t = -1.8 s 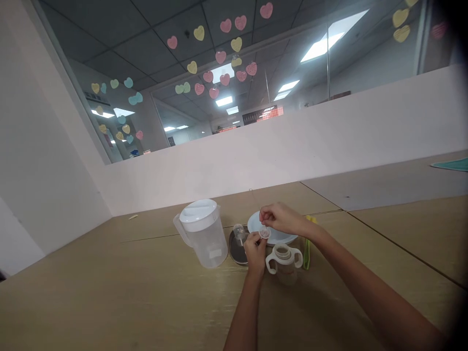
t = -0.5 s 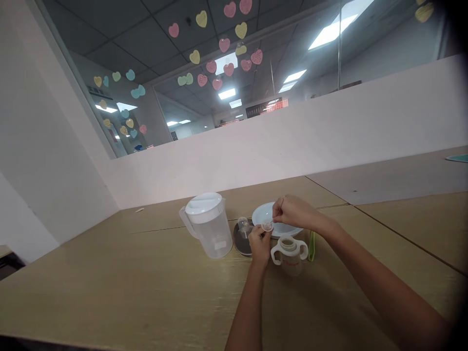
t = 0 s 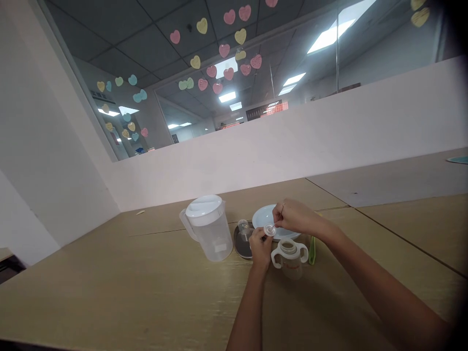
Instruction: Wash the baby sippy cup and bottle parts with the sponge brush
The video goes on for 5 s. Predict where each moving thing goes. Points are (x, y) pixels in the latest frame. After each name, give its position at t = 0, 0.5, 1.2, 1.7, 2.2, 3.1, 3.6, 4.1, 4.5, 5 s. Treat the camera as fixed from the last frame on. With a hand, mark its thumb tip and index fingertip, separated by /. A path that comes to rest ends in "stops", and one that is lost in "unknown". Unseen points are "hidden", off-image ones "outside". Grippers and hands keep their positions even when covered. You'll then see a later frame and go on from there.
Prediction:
thin wire straw brush: hidden hidden hidden hidden hidden hidden (266, 219) (278, 215) (280, 205) (284, 220)
right hand: (281, 222)/(279, 226) (280, 217)/(279, 222) (270, 225)/(272, 227) (272, 226)/(272, 233) (265, 219)/(275, 229) (262, 219)/(270, 226) (264, 210)/(275, 220) (279, 194)/(293, 212) (289, 190)/(297, 203) (293, 211)/(294, 213)

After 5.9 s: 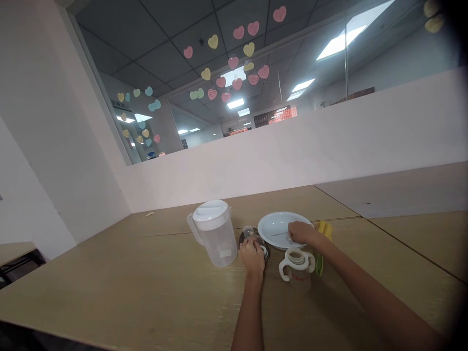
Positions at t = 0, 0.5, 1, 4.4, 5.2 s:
clear weighted straw: (290, 235) (285, 215) (285, 234) hidden (273, 233)
white collar with nipple: (260, 248) (260, 248) (257, 243) (268, 232) (282, 226)
left hand: (254, 242)/(259, 239) (259, 249)/(260, 246) (253, 243)/(253, 240) (263, 238)/(263, 234) (274, 238)/(273, 231)
right hand: (296, 237)/(293, 239) (282, 205)/(280, 208) (277, 224)/(277, 229) (270, 245)/(261, 237) (284, 238)/(271, 224)

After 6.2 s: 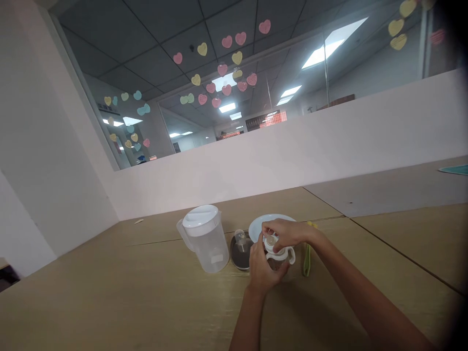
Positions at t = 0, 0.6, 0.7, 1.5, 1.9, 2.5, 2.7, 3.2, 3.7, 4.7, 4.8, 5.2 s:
left hand: (287, 263)/(263, 233) (287, 263)/(265, 233) (287, 263)/(266, 234) (285, 263)/(265, 234) (287, 264)/(267, 235) (284, 264)/(266, 236) (281, 264)/(267, 236) (280, 263)/(269, 237) (248, 254)/(251, 248) (255, 256)/(250, 242) (255, 257)/(251, 245) (253, 255)/(251, 247)
right hand: (277, 252)/(269, 237) (280, 243)/(271, 244) (281, 240)/(271, 243) (265, 237)/(275, 238) (273, 239)/(279, 239) (279, 249)/(272, 234) (275, 249)/(276, 239) (275, 250)/(277, 241) (277, 255)/(276, 241) stops

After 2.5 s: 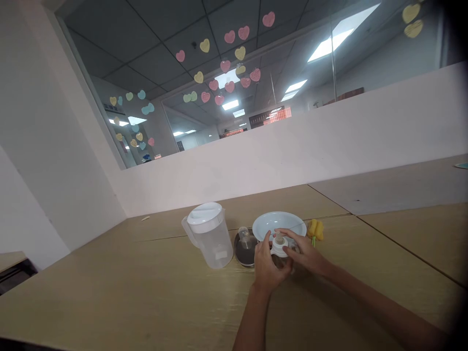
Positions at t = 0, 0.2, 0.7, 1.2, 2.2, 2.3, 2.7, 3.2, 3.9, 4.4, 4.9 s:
clear bottle cap: (244, 235) (244, 235) (244, 235) (244, 235) (243, 232) (244, 232) (246, 234) (248, 236) (278, 238) (281, 238) (283, 239)
left hand: (287, 261)/(269, 232) (285, 260)/(270, 233) (283, 259)/(272, 234) (252, 250)/(255, 245) (258, 252)/(254, 239) (258, 254)/(254, 241) (256, 252)/(254, 243) (255, 250)/(252, 238) (283, 247)/(281, 233) (281, 248)/(277, 232) (281, 248)/(277, 232)

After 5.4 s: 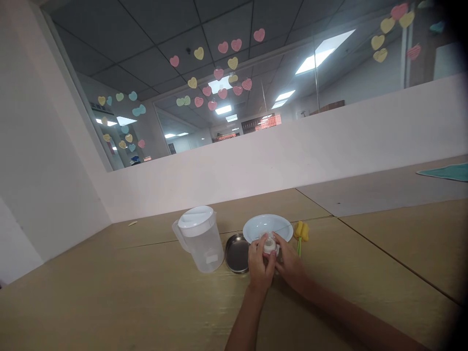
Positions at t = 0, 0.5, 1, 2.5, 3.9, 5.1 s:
left hand: (271, 251)/(267, 236) (271, 250)/(266, 235) (272, 250)/(267, 234) (271, 246)/(268, 235) (277, 258)/(265, 240) (283, 260)/(268, 240)
right hand: (269, 253)/(271, 233) (269, 253)/(272, 232) (271, 252)/(270, 234) (271, 249)/(270, 243) (271, 249)/(272, 238) (284, 234)/(278, 226)

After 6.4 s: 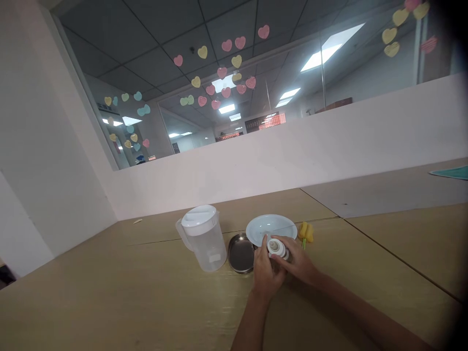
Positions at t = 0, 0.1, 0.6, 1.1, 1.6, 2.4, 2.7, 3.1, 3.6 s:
white collar with nipple: (276, 248) (278, 247) (298, 219) (297, 223) (289, 230) (289, 234) (289, 235) (289, 234) (289, 229)
clear bottle cap: (275, 245) (276, 244) (300, 217) (298, 220) (289, 227) hidden hidden hidden (291, 222)
right hand: (274, 254)/(271, 237) (273, 253)/(271, 238) (292, 225)/(298, 212) (292, 226)/(297, 215) (286, 233)/(285, 223) (286, 235)/(286, 233) (286, 235)/(286, 234) (287, 233)/(287, 235) (289, 227)/(287, 228)

